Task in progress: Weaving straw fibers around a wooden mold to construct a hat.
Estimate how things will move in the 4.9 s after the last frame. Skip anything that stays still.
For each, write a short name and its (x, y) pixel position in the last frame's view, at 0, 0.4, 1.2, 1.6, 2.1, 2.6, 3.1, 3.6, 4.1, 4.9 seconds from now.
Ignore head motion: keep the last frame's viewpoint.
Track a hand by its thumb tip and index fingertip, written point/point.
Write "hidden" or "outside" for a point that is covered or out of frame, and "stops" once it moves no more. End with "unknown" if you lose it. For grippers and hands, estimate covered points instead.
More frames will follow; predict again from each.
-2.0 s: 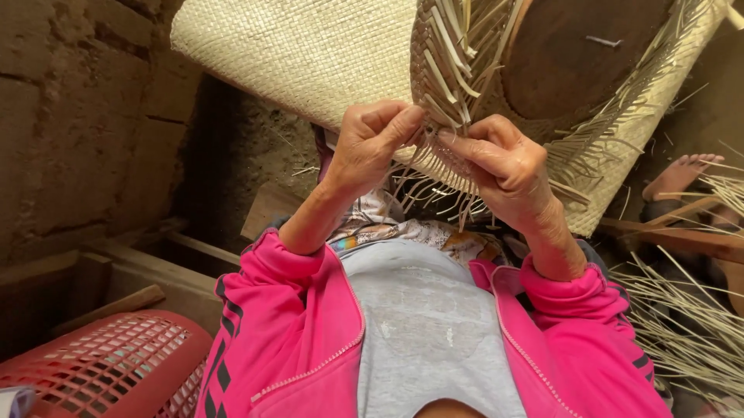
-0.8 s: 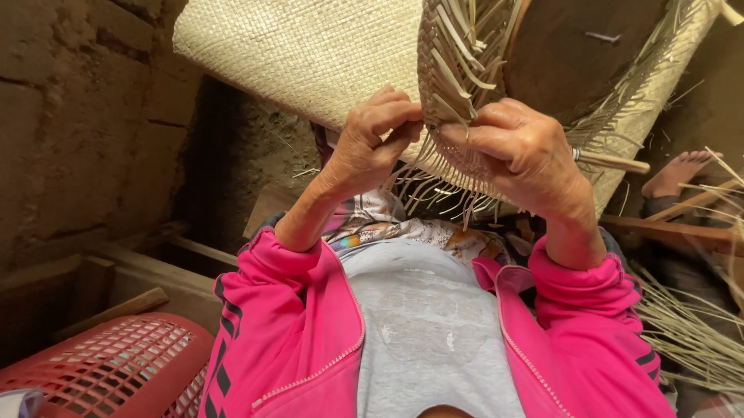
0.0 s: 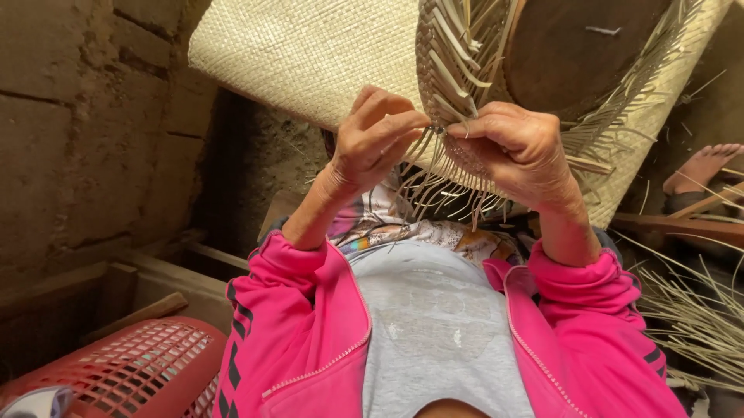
wooden-handled weaving tool: (577, 163) (577, 167) (578, 163) (572, 168) (574, 168) (578, 167) (584, 171) (565, 181) (592, 204) (593, 192)
left hand: (418, 127)/(433, 119) (427, 129)/(440, 130) (393, 136)/(397, 151) (425, 144)/(438, 143) (429, 138)/(423, 125) (439, 136)/(434, 117) (432, 126)/(424, 117) (445, 130)/(440, 122) (430, 124)/(428, 127) (437, 124)/(441, 135)
right hand: (457, 136)/(448, 135) (455, 136)/(450, 135) (456, 138)/(450, 137) (453, 137)/(449, 135) (457, 140)/(450, 137) (457, 140)/(449, 137) (476, 140)/(441, 130) (467, 146)/(439, 137) (508, 163)/(472, 143) (485, 155)/(458, 148)

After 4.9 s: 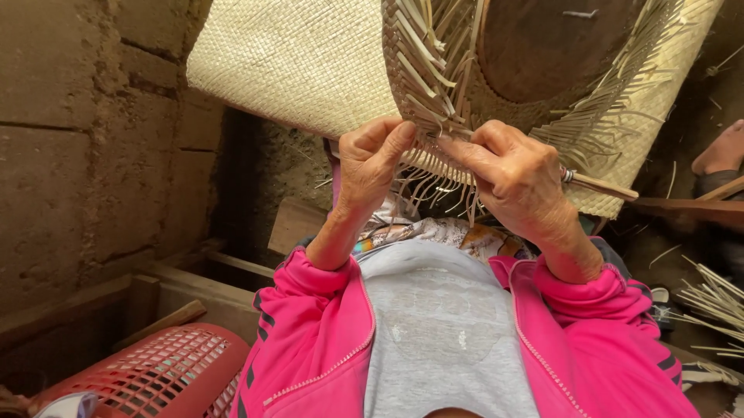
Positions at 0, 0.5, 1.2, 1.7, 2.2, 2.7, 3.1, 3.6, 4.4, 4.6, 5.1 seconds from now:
wooden-handled weaving tool: (585, 182) (581, 197) (559, 161) (579, 176) (564, 176) (567, 170) (574, 178) (597, 159) (587, 138) (560, 148) (564, 150)
left hand: (418, 124)/(424, 135) (412, 124)/(420, 133) (429, 118)/(435, 129) (410, 118)/(419, 139) (420, 122)/(421, 134) (410, 117)/(418, 136) (412, 122)/(420, 141) (412, 121)/(418, 140) (413, 131)/(418, 139) (412, 139)/(419, 132) (368, 154)/(370, 164)
right hand: (472, 152)/(443, 147) (468, 162)/(438, 144) (453, 145)/(439, 144) (455, 144)/(431, 145) (465, 144)/(432, 146) (455, 141)/(432, 145) (450, 147)/(433, 149) (455, 139)/(427, 145) (452, 129)/(431, 141) (436, 132)/(428, 143) (438, 134)/(435, 141)

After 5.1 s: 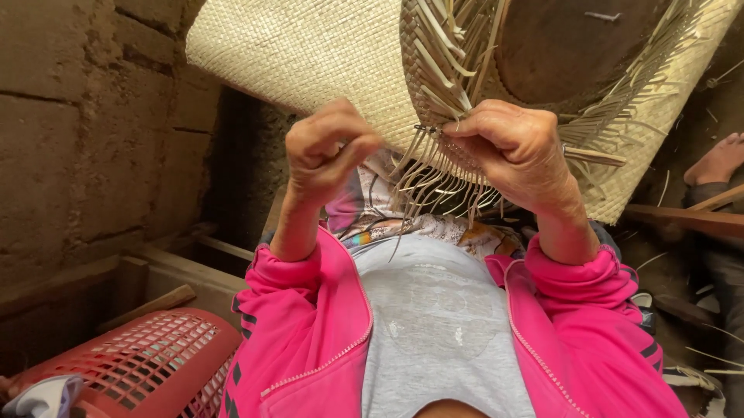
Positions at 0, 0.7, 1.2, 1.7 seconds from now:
left hand: (379, 148)/(380, 158) (428, 137)/(424, 138) (384, 157)/(378, 162) (418, 153)/(408, 149)
right hand: (451, 131)/(448, 138) (449, 123)/(444, 129) stops

